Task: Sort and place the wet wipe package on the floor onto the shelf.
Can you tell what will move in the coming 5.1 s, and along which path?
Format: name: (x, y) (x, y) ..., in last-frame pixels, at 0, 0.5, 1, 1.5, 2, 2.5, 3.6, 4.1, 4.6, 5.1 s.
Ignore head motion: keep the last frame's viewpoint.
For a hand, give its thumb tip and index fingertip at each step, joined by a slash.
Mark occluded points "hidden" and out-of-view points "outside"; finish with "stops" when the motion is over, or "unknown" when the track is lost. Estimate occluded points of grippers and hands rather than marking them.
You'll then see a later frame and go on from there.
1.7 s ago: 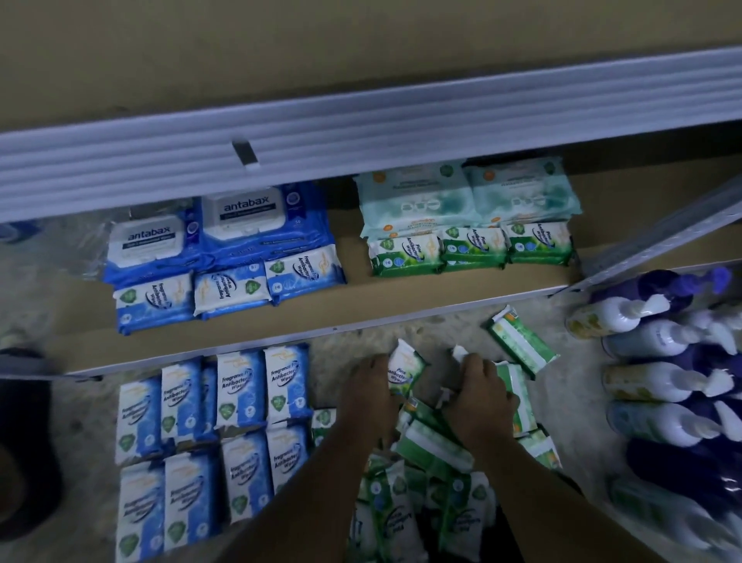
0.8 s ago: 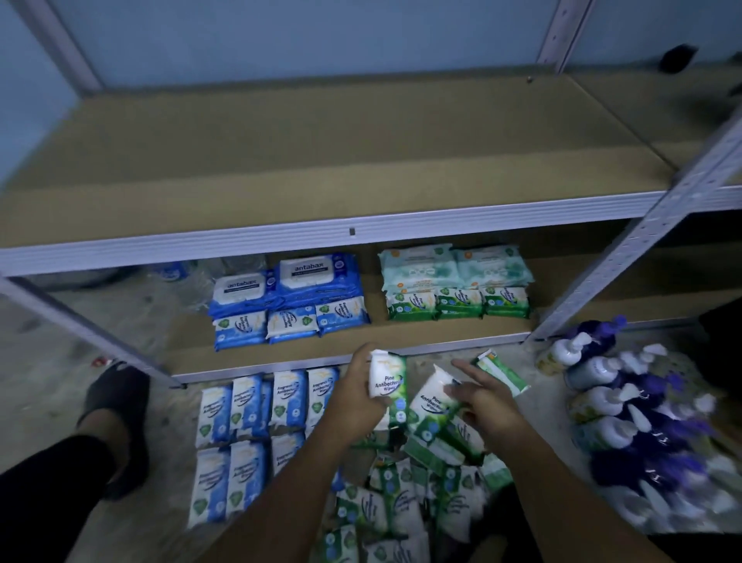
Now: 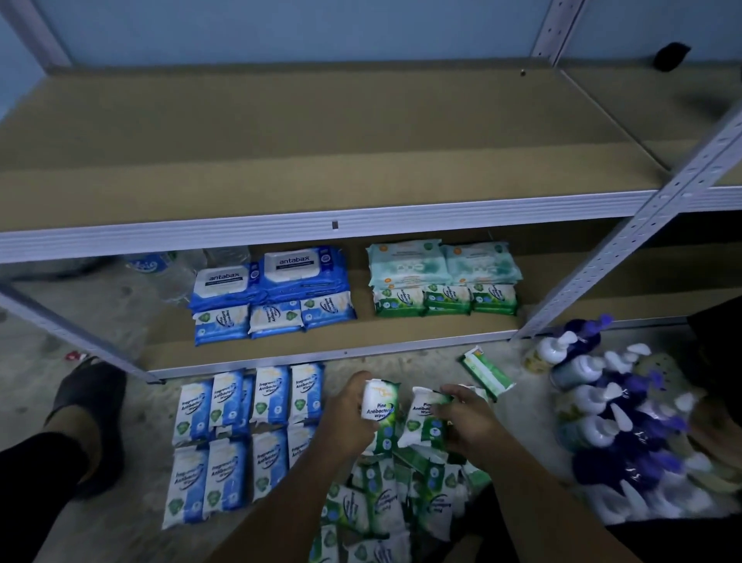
green and white wet wipe pack: (380, 416) (380, 380) (379, 377) (377, 378) (377, 378) (377, 378) hidden hidden hidden hidden
green and white wet wipe pack: (425, 419) (418, 379) (409, 374) stops
green and white wet wipe pack: hidden hidden hidden (362, 420) (364, 425) (367, 421) (365, 398) (363, 410) (358, 406) (372, 379)
green and white wet wipe pack: hidden hidden hidden hidden (401, 431) (398, 437) (438, 405) (443, 381) (467, 379) (444, 379)
left hand: (376, 426)/(375, 380) (381, 391)/(370, 358) (381, 385)/(367, 359) (348, 417)/(348, 389) (347, 439)/(353, 396) (356, 434)/(357, 405) (370, 397)/(342, 350) (367, 414)/(351, 369) (362, 396)/(346, 363) (377, 377)/(362, 340)
right hand: (430, 412)/(435, 391) (425, 389)/(424, 357) (417, 378)/(418, 353) (416, 402)/(420, 394) (401, 438)/(417, 408) (392, 458)/(407, 415) (432, 396)/(419, 391) (451, 382)/(473, 361) (473, 373)/(495, 347) (450, 376)/(460, 352)

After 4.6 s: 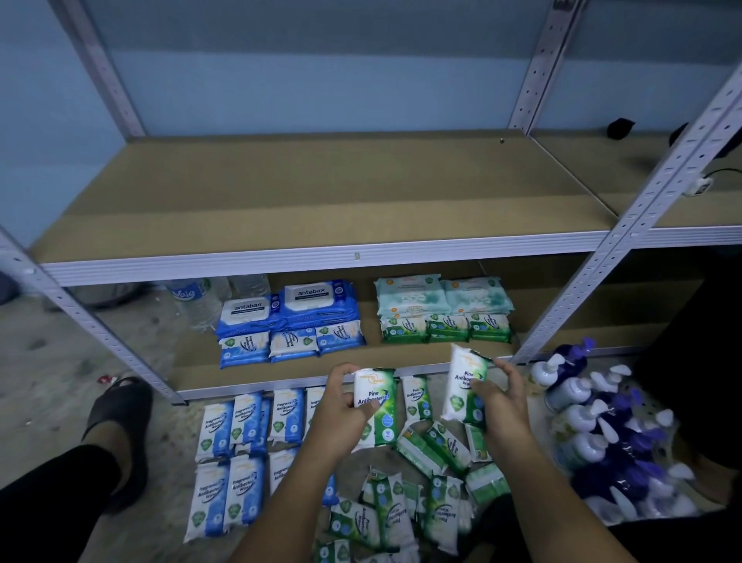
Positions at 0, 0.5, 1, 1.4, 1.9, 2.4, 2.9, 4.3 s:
green and white wet wipe pack: (374, 406) (383, 389) (388, 392) (384, 395) stops
green and white wet wipe pack: (466, 385) (446, 390) (426, 391) (416, 395) stops
green and white wet wipe pack: hidden hidden hidden hidden hidden hidden (392, 483) (367, 436)
green and white wet wipe pack: hidden hidden hidden hidden hidden hidden (427, 492) (440, 428)
left hand: (378, 399)/(363, 370) (388, 387)/(375, 355) (389, 392)/(383, 367) (385, 398)/(374, 376) (391, 394)/(378, 383) (376, 408)/(364, 403) (413, 488)/(379, 479) (364, 450)/(358, 427)
right hand: (471, 381)/(488, 359) (451, 387)/(459, 366) (432, 389)/(434, 370) (422, 391)/(428, 376) (421, 387)/(431, 383) (435, 410)/(430, 404) (424, 463)/(432, 465) (445, 428)/(450, 441)

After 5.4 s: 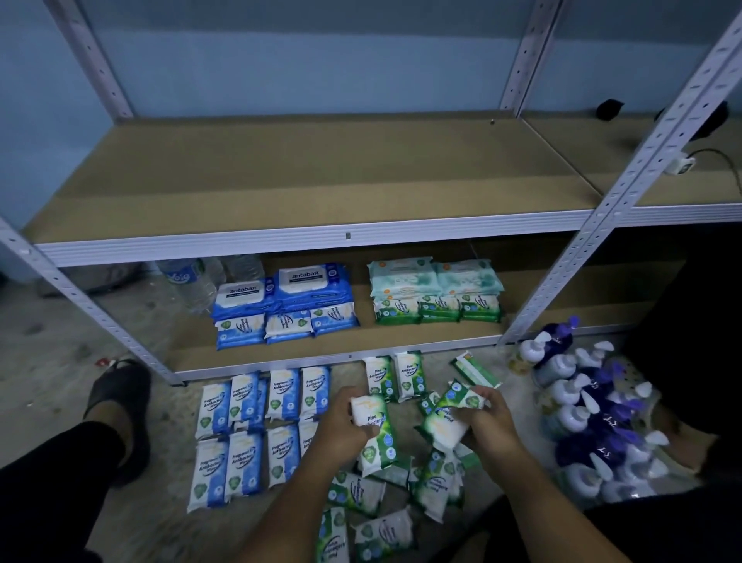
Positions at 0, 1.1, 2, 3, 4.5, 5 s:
green and white wet wipe pack: (373, 433) (378, 433) (385, 421) stops
green and white wet wipe pack: (451, 416) (410, 422) (409, 410) stops
green and white wet wipe pack: (357, 492) (357, 492) (357, 492) (357, 492) (363, 507) (363, 448)
green and white wet wipe pack: (436, 485) (436, 485) (436, 485) (436, 485) (431, 495) (404, 458)
left hand: (377, 428)/(366, 396) (380, 438)/(376, 412) (389, 424)/(371, 404) (369, 426)/(361, 416) (369, 530)/(354, 498) (371, 456)/(361, 434)
right hand: (452, 414)/(467, 399) (417, 437)/(418, 401) (416, 436)/(424, 396) (423, 437)/(431, 423) (441, 493)/(429, 458) (423, 465)/(437, 463)

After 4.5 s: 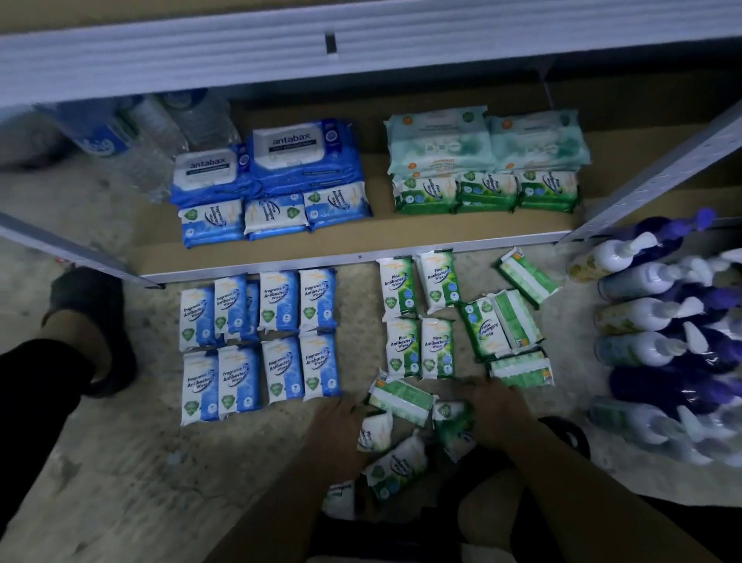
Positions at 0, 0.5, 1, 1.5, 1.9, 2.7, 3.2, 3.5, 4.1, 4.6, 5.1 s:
green and white wet wipe pack: (373, 433) (372, 393) (375, 390) (385, 374) (405, 345) (407, 340) (407, 343) (421, 333) (421, 333) (421, 333) hidden
green and white wet wipe pack: (453, 427) (424, 402) (436, 405) (447, 384) (442, 348) (441, 340) (442, 340) (447, 347) stops
green and white wet wipe pack: (485, 329) (485, 329) (485, 329) (485, 329) (485, 329) (485, 329) (485, 329) (485, 329) (486, 314) (508, 310) (471, 319)
green and white wet wipe pack: (516, 320) (516, 320) (516, 320) (516, 320) (516, 320) (516, 320) (516, 320) (516, 320) (516, 313) (532, 307) (509, 297)
left hand: (379, 461)/(363, 420) (382, 398)/(371, 366) (380, 376)/(358, 313) (386, 379)/(378, 336) (403, 355)/(398, 315) (406, 352)/(403, 329) (399, 342)/(393, 329) (428, 335)/(424, 320) (507, 327)/(480, 323) (531, 325)/(507, 318) (468, 329)/(472, 304)
right hand: (466, 427)/(455, 383) (449, 408)/(468, 409) (440, 422)/(427, 362) (442, 403)/(456, 350) (444, 364)/(453, 322) (447, 341)/(455, 316) (458, 344)/(460, 328) (499, 331)/(503, 317) (515, 341)/(528, 319) (526, 327)/(538, 310) (534, 318)/(534, 309)

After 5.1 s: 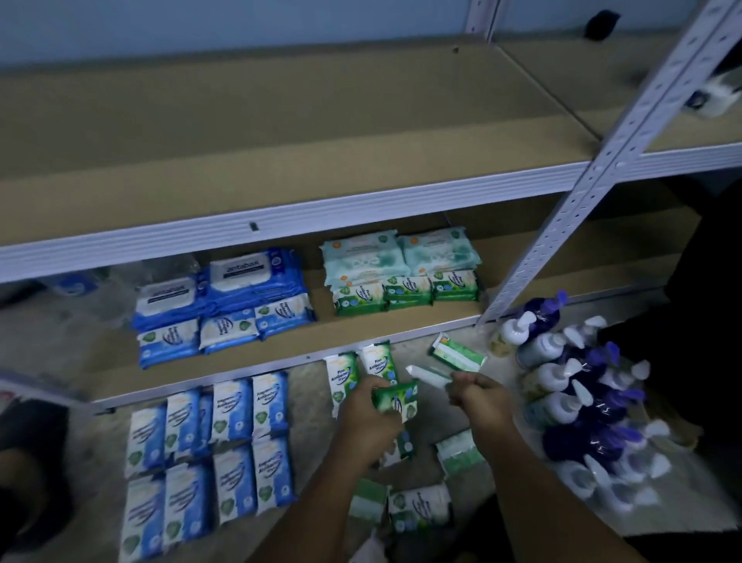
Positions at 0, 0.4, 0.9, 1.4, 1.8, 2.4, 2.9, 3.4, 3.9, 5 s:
green and white wet wipe pack: (395, 400) (336, 429) (335, 442) (350, 438) (346, 442) (402, 389) (418, 367) (420, 366) (419, 366) (415, 361)
green and white wet wipe pack: (430, 377) (408, 390) (410, 418) (413, 438) (413, 422) (438, 397) (442, 366) (437, 360) (435, 352) (436, 359)
left hand: (393, 410)/(393, 387) (344, 418)/(334, 398) (329, 422)/(331, 387) (350, 443)/(337, 391) (346, 447)/(340, 398) (410, 388)/(403, 352) (415, 364)/(417, 334) (413, 375)/(408, 341) (410, 388)/(402, 361) outside
right hand: (451, 392)/(452, 385) (417, 410)/(416, 391) (416, 379)/(421, 381) (420, 417)/(414, 406) (410, 418)/(419, 393) (437, 386)/(442, 371) (447, 359)/(447, 343) (443, 351)/(445, 339) (442, 358)/(442, 340) (364, 551)/(365, 530)

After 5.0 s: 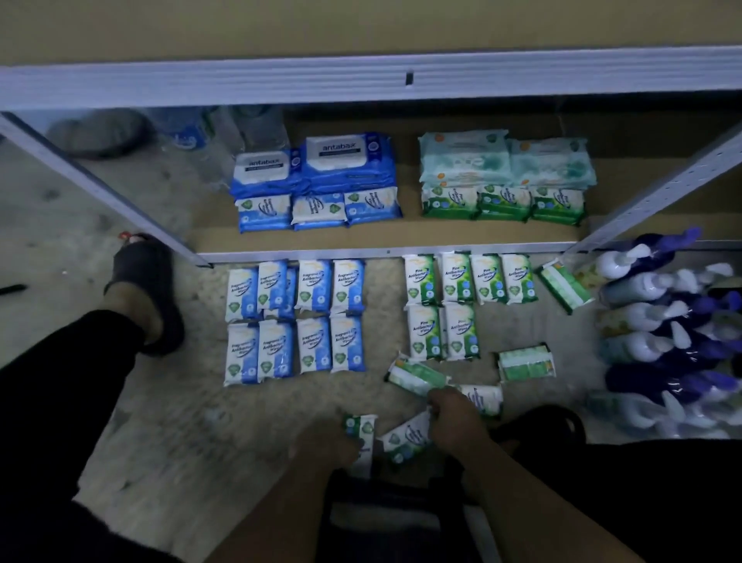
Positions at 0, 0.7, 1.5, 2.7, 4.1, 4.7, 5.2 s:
green and white wet wipe pack: (359, 441) (364, 429) (390, 358) (493, 278) stops
green and white wet wipe pack: (407, 438) (405, 438) (450, 367) (564, 285) (525, 277) stops
left hand: (360, 432)/(340, 426) (377, 442)/(350, 420) (384, 369)/(380, 343) (499, 285)/(492, 239) (467, 281)/(473, 277) (405, 385)/(409, 355) (400, 395)/(405, 363)
right hand: (427, 418)/(427, 404) (433, 434)/(435, 416) (464, 373)/(466, 346) (567, 276)/(588, 260) (539, 292)/(537, 286) (495, 367)/(494, 359) (475, 409)/(470, 369)

